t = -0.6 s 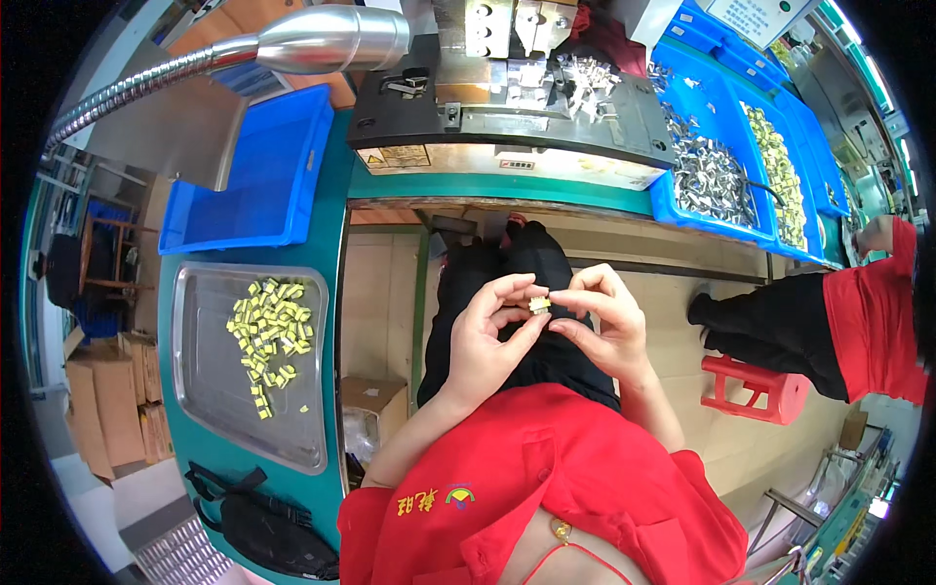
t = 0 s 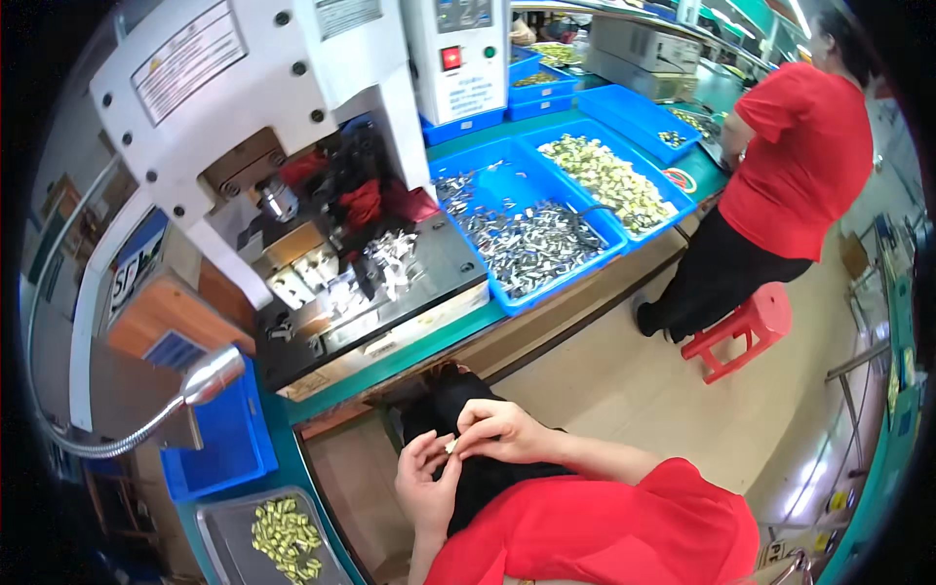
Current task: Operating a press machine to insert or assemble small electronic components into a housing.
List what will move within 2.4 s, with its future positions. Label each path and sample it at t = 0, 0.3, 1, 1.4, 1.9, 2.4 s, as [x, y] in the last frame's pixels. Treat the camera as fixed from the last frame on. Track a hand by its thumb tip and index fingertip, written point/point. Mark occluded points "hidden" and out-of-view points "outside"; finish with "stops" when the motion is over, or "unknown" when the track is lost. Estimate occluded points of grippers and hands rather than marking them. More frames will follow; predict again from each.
small yellow-green electronic component: [452, 445] [461, 442] [463, 448] [466, 459] [468, 470] [425, 484]
left hand: [457, 455]/[431, 434] [468, 450]/[441, 429] [465, 457]/[452, 442] [472, 470]/[456, 450] [476, 479]/[462, 463] [437, 487]/[420, 477]
right hand: [465, 455]/[460, 447] [470, 440]/[465, 433] [469, 440]/[463, 433] [482, 457]/[474, 449] [474, 430]/[471, 427] [413, 312]/[410, 297]

